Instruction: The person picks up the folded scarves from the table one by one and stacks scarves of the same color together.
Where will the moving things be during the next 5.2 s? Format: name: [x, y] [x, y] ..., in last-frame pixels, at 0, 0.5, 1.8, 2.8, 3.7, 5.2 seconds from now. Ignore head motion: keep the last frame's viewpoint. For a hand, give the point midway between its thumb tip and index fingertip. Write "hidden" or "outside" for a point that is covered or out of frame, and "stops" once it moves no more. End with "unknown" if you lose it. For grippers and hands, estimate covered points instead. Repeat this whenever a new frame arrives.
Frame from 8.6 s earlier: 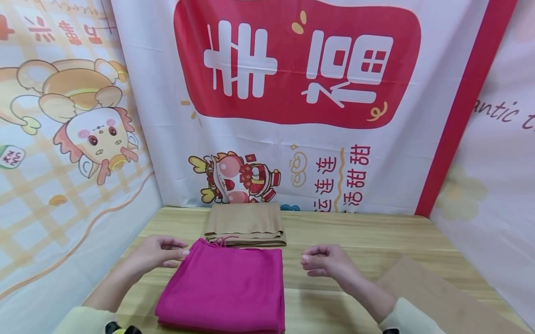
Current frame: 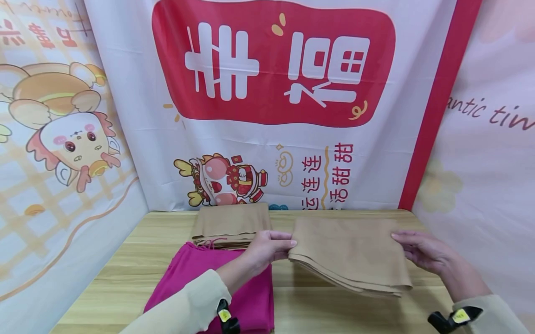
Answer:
folded tan scarf: [350, 253] [346, 260] [346, 278] [345, 285] stops
left hand: [292, 239] [291, 250] [294, 271] [293, 280] [290, 287] [281, 267]
right hand: [389, 236] [382, 240] [376, 256] [375, 264] [374, 267] [378, 251]

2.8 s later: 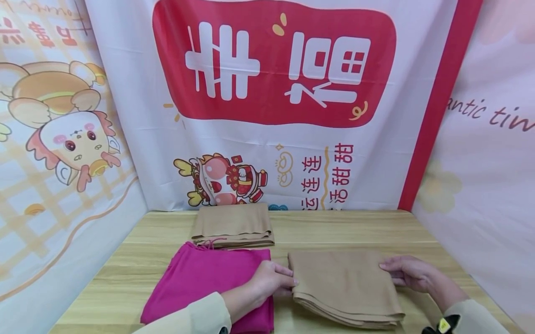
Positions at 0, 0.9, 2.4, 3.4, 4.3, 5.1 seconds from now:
left hand: [293, 280] [290, 287] [281, 267] [231, 216] [204, 209] [200, 216]
right hand: [375, 265] [374, 267] [378, 251] [323, 216] [278, 213] [267, 223]

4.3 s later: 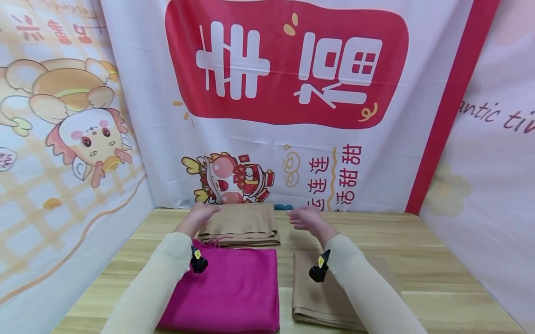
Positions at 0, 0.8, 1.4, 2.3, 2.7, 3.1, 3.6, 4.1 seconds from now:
left hand: [211, 207] [206, 213] [207, 218] [205, 221] [202, 224] unknown
right hand: [285, 213] [274, 223] [272, 225] [268, 225] [267, 226] [267, 226] [266, 225] [267, 220]

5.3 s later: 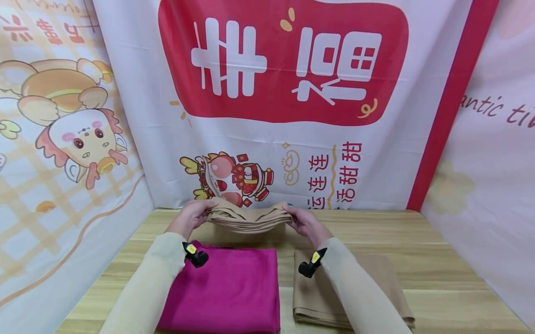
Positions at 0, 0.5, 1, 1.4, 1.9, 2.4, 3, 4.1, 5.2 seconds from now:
folded tan scarf: [249, 218] [256, 215] [264, 215] [274, 216] [286, 218] [299, 221] [318, 228] [345, 241] [351, 263]
left hand: [215, 202] [219, 198] [224, 198] [233, 199] [242, 200] [254, 203] [271, 210] [295, 223] [303, 243]
right hand: [279, 206] [285, 202] [294, 202] [306, 201] [319, 202] [335, 206] [355, 213] [384, 228] [392, 251]

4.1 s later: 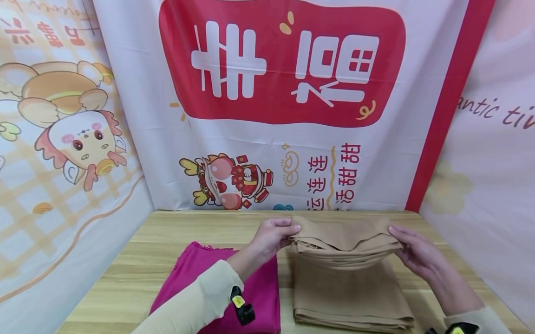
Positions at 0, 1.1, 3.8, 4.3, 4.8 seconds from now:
folded tan scarf: [344, 241] [351, 263] [350, 281] stops
left hand: [295, 223] [303, 244] [298, 285] [296, 283] [291, 277]
right hand: [383, 228] [391, 251] unknown

